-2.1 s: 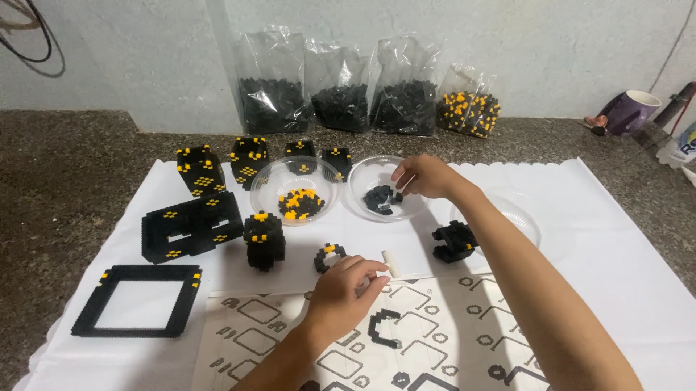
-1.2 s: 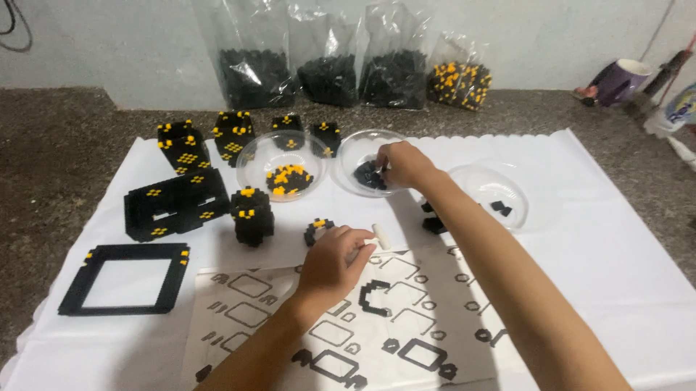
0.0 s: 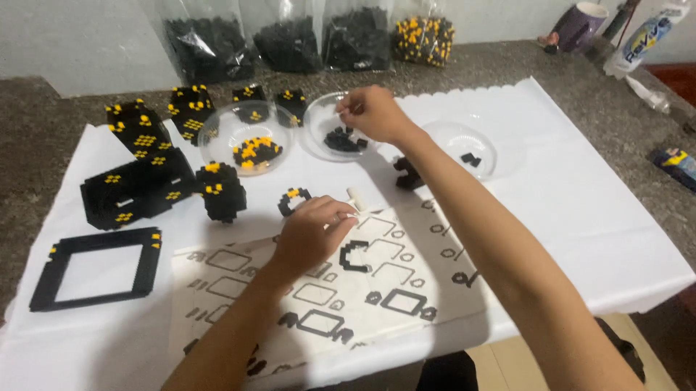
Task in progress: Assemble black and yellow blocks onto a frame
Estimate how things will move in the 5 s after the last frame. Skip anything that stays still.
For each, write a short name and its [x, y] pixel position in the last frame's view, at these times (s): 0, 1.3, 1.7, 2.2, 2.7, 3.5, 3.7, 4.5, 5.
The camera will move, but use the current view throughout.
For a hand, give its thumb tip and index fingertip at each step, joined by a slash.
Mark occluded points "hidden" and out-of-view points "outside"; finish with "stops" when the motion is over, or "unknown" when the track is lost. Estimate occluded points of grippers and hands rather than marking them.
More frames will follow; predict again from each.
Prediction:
black C-shaped block frame: [350, 256] [333, 211] [338, 209] [341, 213] [342, 218] [342, 223] stops
left hand: [352, 219]/[354, 212] [343, 208]/[341, 192] [341, 202]/[341, 190] [341, 199]/[343, 195] [339, 198]/[343, 196] [341, 203]/[344, 200] stops
right hand: [344, 115]/[340, 111] [364, 202]/[352, 197] [363, 200]/[355, 195] [360, 201]/[353, 195] [359, 204]/[353, 195] [357, 209]/[353, 199] [357, 211]/[352, 200] [358, 211]/[356, 177] [357, 211]/[356, 180]

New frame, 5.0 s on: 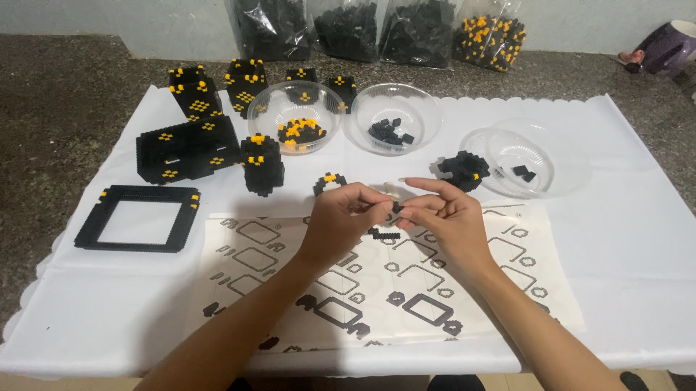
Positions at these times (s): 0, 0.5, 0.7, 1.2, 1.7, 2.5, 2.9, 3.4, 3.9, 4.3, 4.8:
small white plastic hammer: [389, 190] [389, 190] [385, 193] [384, 191] [393, 210] [396, 206] [395, 205] [393, 215] [392, 216] [388, 213] [390, 209]
left hand: [387, 204]/[389, 201] [374, 198]/[378, 195] [369, 201]/[370, 190] [369, 196]/[372, 185] [370, 202]/[373, 210] [375, 202]/[377, 210] [373, 201]/[376, 208] [373, 206]/[367, 214] [372, 212]/[375, 214] [371, 211]/[374, 209] [375, 203]/[372, 210]
right hand: [404, 214]/[407, 181] [402, 214]/[400, 193] [401, 232]/[396, 211] [401, 236]/[393, 208] [400, 237]/[399, 204] [400, 234]/[399, 203] stops

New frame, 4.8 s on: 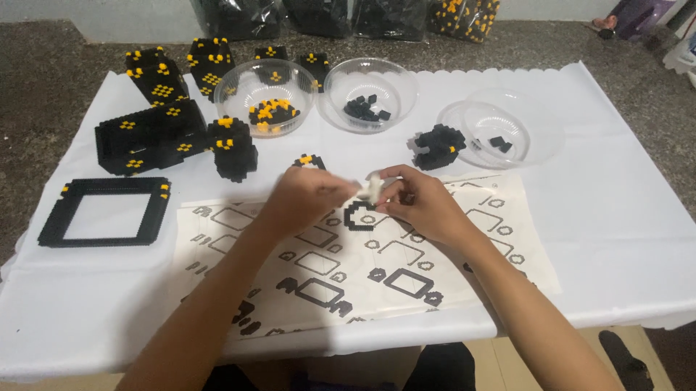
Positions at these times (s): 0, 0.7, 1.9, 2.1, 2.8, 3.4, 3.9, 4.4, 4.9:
small white plastic hammer: [369, 191] [373, 186] [369, 167] [369, 167] [362, 170] [365, 208] [366, 206] [368, 202] [349, 221]
black C-shaped block frame: [355, 216] [354, 217] [363, 199] [362, 200] [363, 228] stops
left hand: [352, 186]/[350, 194] [357, 187]/[358, 187] [355, 187]/[357, 178] [359, 193]/[363, 179] [353, 192]/[353, 176] [336, 196]/[335, 200] [337, 195]/[337, 197] [342, 191]/[343, 191] [325, 210]/[326, 206]
right hand: [381, 212]/[376, 182] [384, 212]/[377, 181] [384, 198]/[388, 166] [380, 196]/[385, 167] [386, 218]/[378, 211] stops

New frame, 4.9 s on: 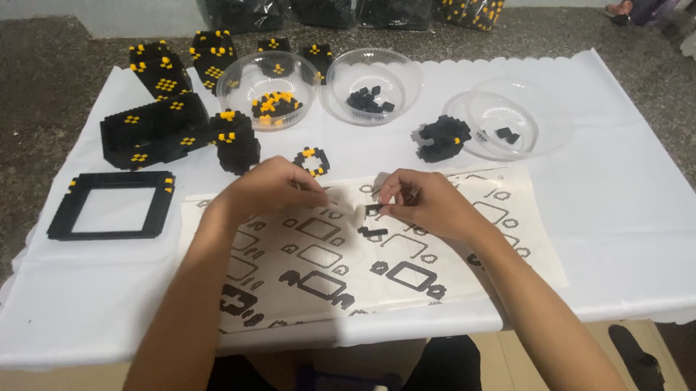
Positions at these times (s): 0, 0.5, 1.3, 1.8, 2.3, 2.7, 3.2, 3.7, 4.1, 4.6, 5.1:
small white plastic hammer: [350, 214] [367, 152] [358, 159] stops
black C-shaped block frame: [368, 220] [367, 219] [368, 182] [364, 174] [339, 168] [182, 118] [181, 117] [186, 116] [187, 114] [193, 116] [247, 132]
left hand: [326, 202]/[327, 199] [338, 166]/[345, 156] [359, 187]/[361, 173] [355, 179]/[355, 167] [335, 161]/[340, 159] [180, 133]/[178, 116] [169, 124]/[169, 117] [179, 124]/[178, 115] [178, 126]/[179, 117] [184, 126]/[181, 117] [267, 118]/[259, 124]
right hand: [386, 212]/[380, 202] [387, 212]/[381, 199] [396, 178]/[400, 159] [396, 176]/[399, 162] [391, 187]/[390, 177] [379, 180]/[372, 176] [281, 60]/[273, 57] [278, 105]/[273, 103] [269, 121]/[259, 117] [268, 95]/[260, 101] [336, 115]/[331, 116]

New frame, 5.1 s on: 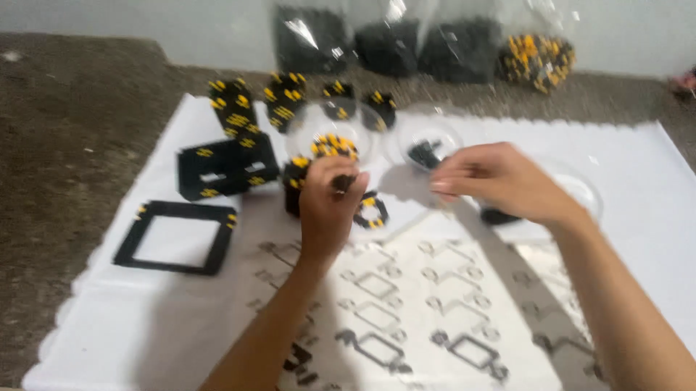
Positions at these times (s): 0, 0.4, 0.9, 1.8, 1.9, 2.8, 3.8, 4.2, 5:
black C-shaped block frame: [344, 184] [406, 231] [411, 234] [408, 230] [411, 231] [420, 244] [423, 248] stops
left hand: [366, 174]/[354, 177] [419, 218]/[421, 208] [417, 220]/[422, 214] [415, 216]/[422, 211] [417, 218]/[424, 212] [430, 227]/[431, 220] stops
right hand: [437, 183]/[429, 182] [472, 232]/[464, 226] [448, 238]/[437, 224] [451, 239]/[443, 228] [450, 239]/[443, 226] [440, 239]/[444, 221] [438, 241]/[444, 225] stops

